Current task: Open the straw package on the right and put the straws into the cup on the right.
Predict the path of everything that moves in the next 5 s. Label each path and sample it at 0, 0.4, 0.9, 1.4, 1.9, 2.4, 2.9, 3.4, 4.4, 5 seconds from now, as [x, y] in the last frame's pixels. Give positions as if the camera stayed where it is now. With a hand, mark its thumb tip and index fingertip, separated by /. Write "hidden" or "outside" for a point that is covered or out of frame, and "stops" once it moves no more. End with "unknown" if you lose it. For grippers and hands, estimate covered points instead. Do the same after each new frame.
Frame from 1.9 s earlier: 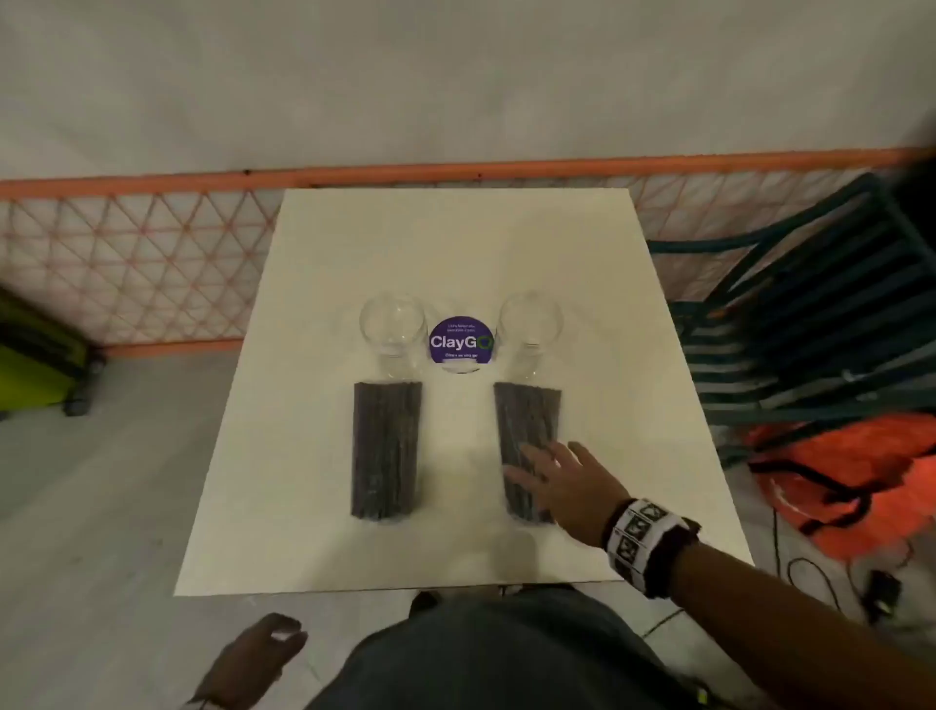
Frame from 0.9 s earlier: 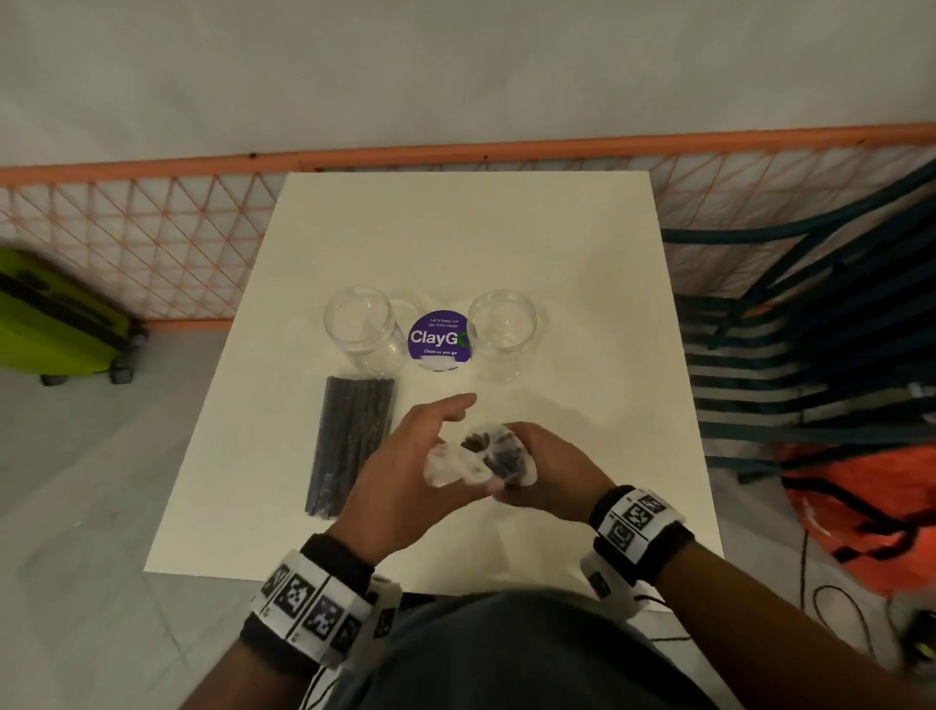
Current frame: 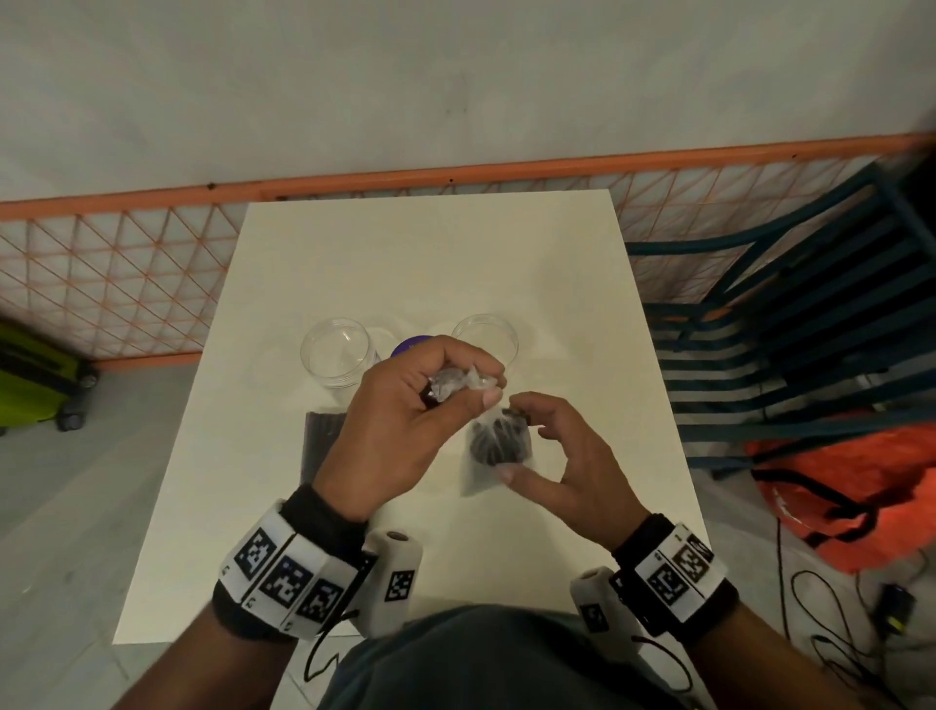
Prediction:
bundle of thin black straws: [497, 442] [498, 452] [493, 468] [511, 480] [493, 457] [498, 466] [492, 460] [499, 454] [500, 453] [455, 459]
clear plastic straw wrapper: [488, 427] [493, 432] [494, 456] [514, 464] [492, 448] [496, 464] [491, 464] [496, 468] [489, 471] [452, 465]
left hand: [493, 392]/[495, 374] [508, 394]/[531, 360] [487, 489]/[476, 438] [481, 497]/[492, 462] [512, 510]/[472, 412] [509, 495]/[491, 448] [500, 479]/[485, 446] [525, 507]/[506, 474] [518, 491]/[498, 435] [477, 475]/[459, 405]
right hand: [501, 469]/[513, 404] [481, 470]/[493, 408] [479, 497]/[492, 442] [489, 513]/[499, 470] [494, 485]/[499, 450] [484, 497]/[492, 441] [480, 505]/[492, 450] [484, 507]/[491, 494] [468, 481]/[485, 437] [519, 428]/[480, 373]

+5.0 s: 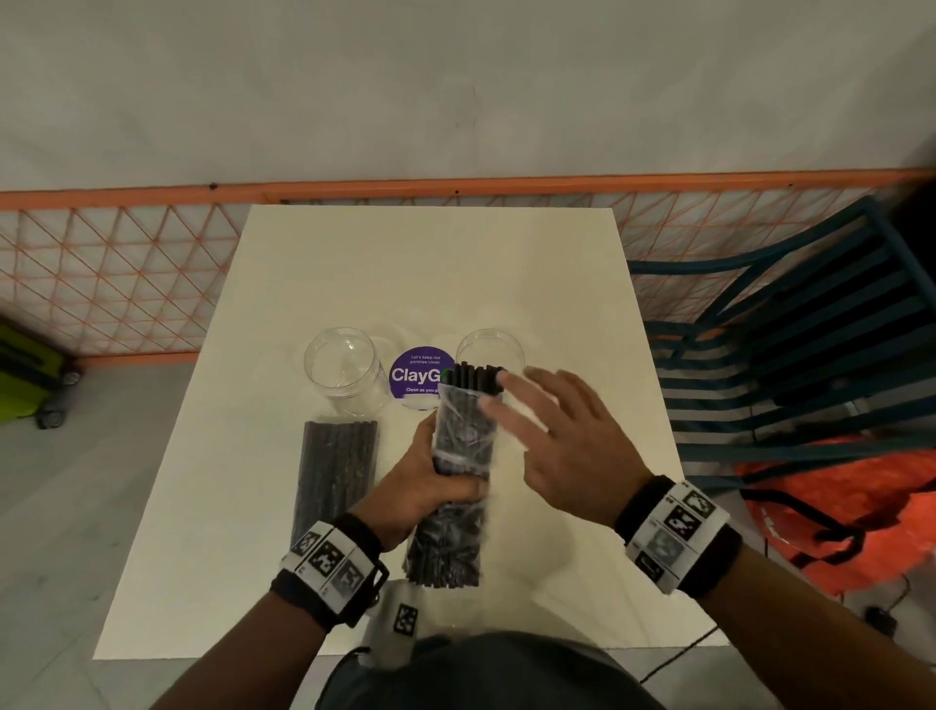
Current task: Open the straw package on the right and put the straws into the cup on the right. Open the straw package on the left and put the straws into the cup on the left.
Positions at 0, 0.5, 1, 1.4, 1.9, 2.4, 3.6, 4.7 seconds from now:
bundle of thin black straws: [459, 476] [459, 468] [511, 289] [525, 284] [519, 319] [506, 345] [499, 352] [499, 352]
bundle of thick black straws: [336, 477] [336, 477] [336, 477] [336, 477] [336, 477] [336, 477] [336, 477] [257, 512]
clear plastic straw wrapper: [458, 483] [448, 510] [527, 237] [561, 221] [554, 261] [583, 263] [554, 486] [498, 462]
clear plastic straw wrapper: [336, 477] [336, 477] [336, 477] [336, 477] [336, 477] [336, 477] [336, 477] [257, 519]
left hand: [485, 494]/[466, 421] [489, 394]/[460, 390] [435, 248]/[468, 259] [441, 248]/[461, 239] [434, 364]/[440, 362] [413, 546]/[409, 533] [394, 608]/[388, 602] [303, 601]/[289, 531]
right hand: [528, 447]/[492, 391] [460, 441]/[434, 418] [471, 325]/[489, 315] [475, 305]/[490, 282] [480, 322]/[510, 313] [492, 331]/[526, 298] [532, 464]/[545, 498] [344, 561]/[307, 525]

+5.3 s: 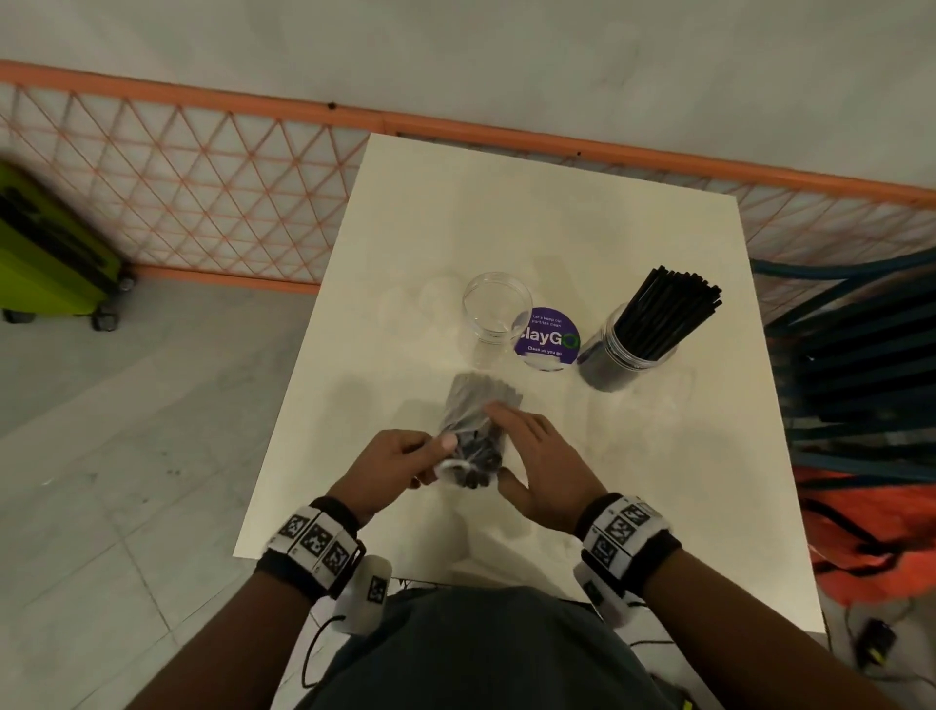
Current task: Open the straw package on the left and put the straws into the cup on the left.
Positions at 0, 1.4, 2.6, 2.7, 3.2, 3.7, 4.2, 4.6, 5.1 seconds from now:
bundle of thick black straws: [475, 435] [511, 410] [505, 411] [503, 408] [504, 411] [500, 426] [489, 416] [500, 415] [498, 427]
clear plastic straw wrapper: [474, 430] [496, 407] [504, 388] [504, 387] [494, 410] [507, 407] [496, 405] [499, 417] [493, 442]
left hand: [454, 437]/[445, 473] [533, 384]/[528, 386] [506, 396]/[475, 295] [504, 437]/[472, 331] [477, 438]/[478, 398] [519, 461]/[485, 378] [516, 441]/[488, 393] [523, 460]/[498, 405] [510, 473]/[496, 417]
right hand: [493, 474]/[485, 405] [501, 452]/[542, 366] [483, 430]/[512, 401] [483, 430]/[514, 397] [491, 440]/[513, 392] [509, 448]/[515, 440] [512, 459]/[503, 425] [470, 447]/[494, 390] [491, 459]/[500, 422]

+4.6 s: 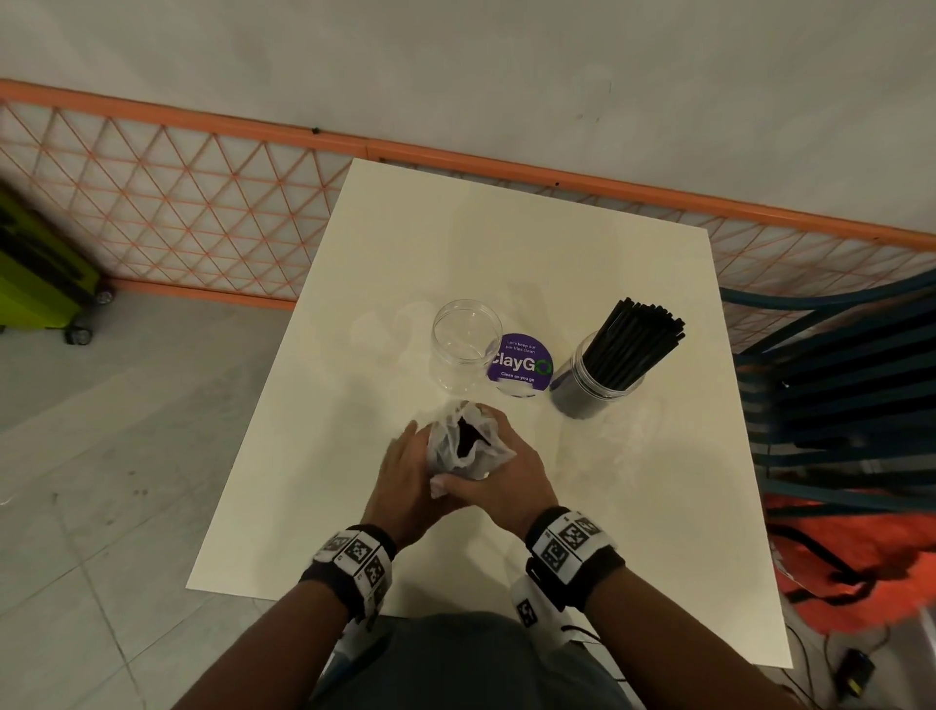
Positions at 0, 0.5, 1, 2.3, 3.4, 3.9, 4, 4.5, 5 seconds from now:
bundle of thick black straws: [465, 444] [463, 456] [470, 435] [438, 332] [490, 304] [475, 327] stops
clear plastic straw wrapper: [467, 445] [460, 470] [462, 453] [437, 334] [507, 266] [510, 240] [545, 206] [722, 272] [538, 489]
left hand: [486, 490]/[465, 433] [473, 503]/[460, 446] [470, 498]/[455, 458] [338, 296]/[446, 368] [419, 463]/[411, 460] [421, 458]/[415, 457] [423, 463]/[417, 461] [417, 455]/[411, 443] [511, 499]/[500, 422]
right hand: [431, 477]/[459, 418] [457, 488]/[467, 449] [457, 482]/[478, 445] [431, 372]/[442, 295] [468, 295]/[515, 262] [526, 245]/[531, 230] [558, 211]/[562, 183] outside [557, 435]/[549, 457]

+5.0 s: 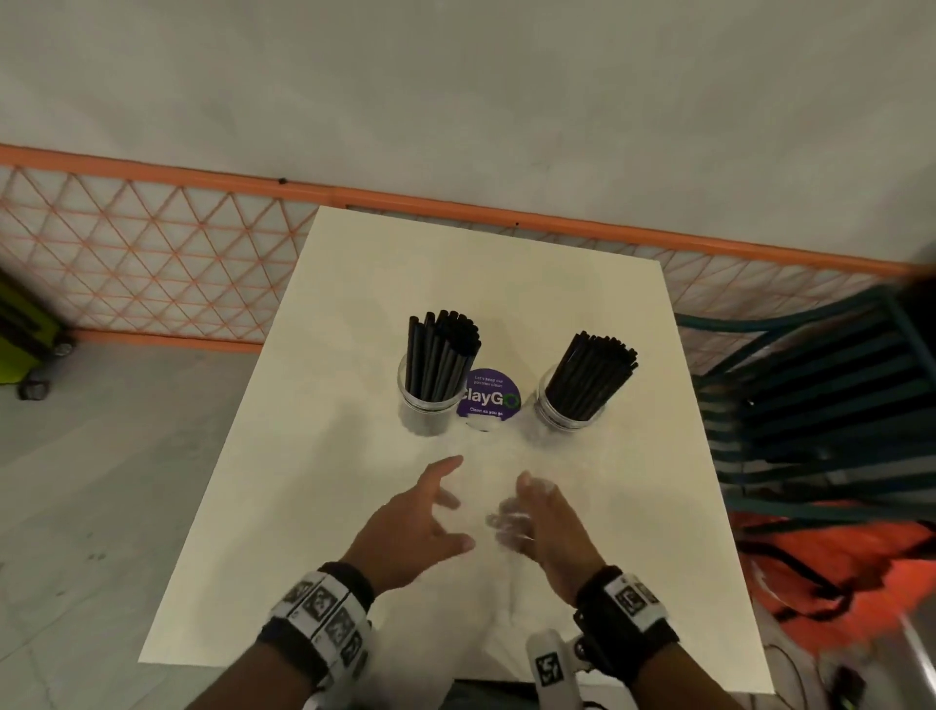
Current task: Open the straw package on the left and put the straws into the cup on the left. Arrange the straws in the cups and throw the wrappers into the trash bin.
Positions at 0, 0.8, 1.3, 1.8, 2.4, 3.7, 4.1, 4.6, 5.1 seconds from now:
bundle of thin black straws: [584, 381] [584, 381] [584, 381] [584, 381] [584, 381] [584, 381] [600, 364] [605, 369] [611, 368]
bundle of thick black straws: [437, 366] [437, 366] [447, 350] [450, 345] [440, 350] [449, 358] stops
clear plastic straw wrapper: [505, 527] [585, 509] stops
left hand: [479, 539]/[465, 460] [514, 490]/[484, 464] [488, 380]/[427, 324] [477, 376]/[451, 330] [465, 365]/[452, 337] [636, 436]/[583, 356] [616, 386]/[599, 342] [613, 392]/[603, 362] [627, 394]/[605, 354]
right hand: [522, 470]/[516, 492] [543, 435]/[547, 427] [456, 351]/[481, 300] [426, 338]/[448, 281] [413, 342]/[444, 298] [634, 308]/[629, 292] [590, 343]/[599, 323] [591, 345]/[614, 312] [609, 331]/[618, 308]

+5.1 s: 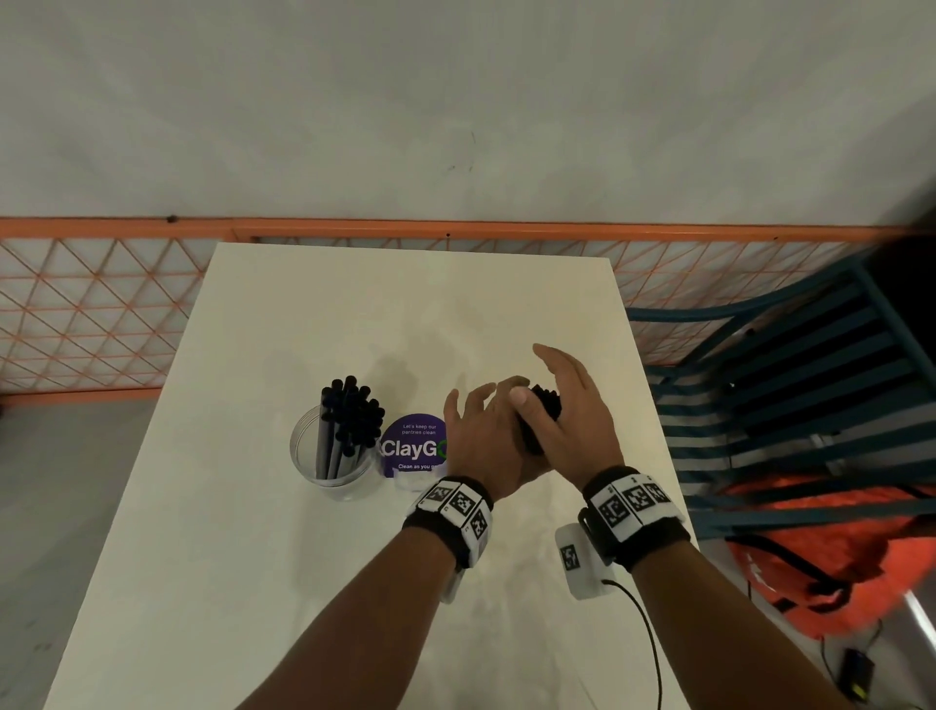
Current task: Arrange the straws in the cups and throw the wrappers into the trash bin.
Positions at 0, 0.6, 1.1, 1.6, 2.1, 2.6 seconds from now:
bundle of thin black straws: [538, 419] [542, 422] [542, 425] [536, 427] [522, 439] [522, 439]
clear plastic straw wrapper: hidden hidden hidden hidden [585, 692] [478, 673]
clear plastic straw wrapper: [509, 615] [509, 615] [509, 615] [509, 615] [509, 615] [468, 657]
left hand: [561, 446]/[535, 396] [584, 467]/[515, 361] [581, 460]/[529, 389] [581, 468]/[511, 373] [503, 532]/[470, 500] [458, 632]/[467, 588]
right hand: [520, 386]/[536, 347] [661, 382]/[653, 373] [648, 431]/[641, 422] [642, 422]/[636, 416] [547, 533]/[570, 478] [447, 702]/[465, 607]

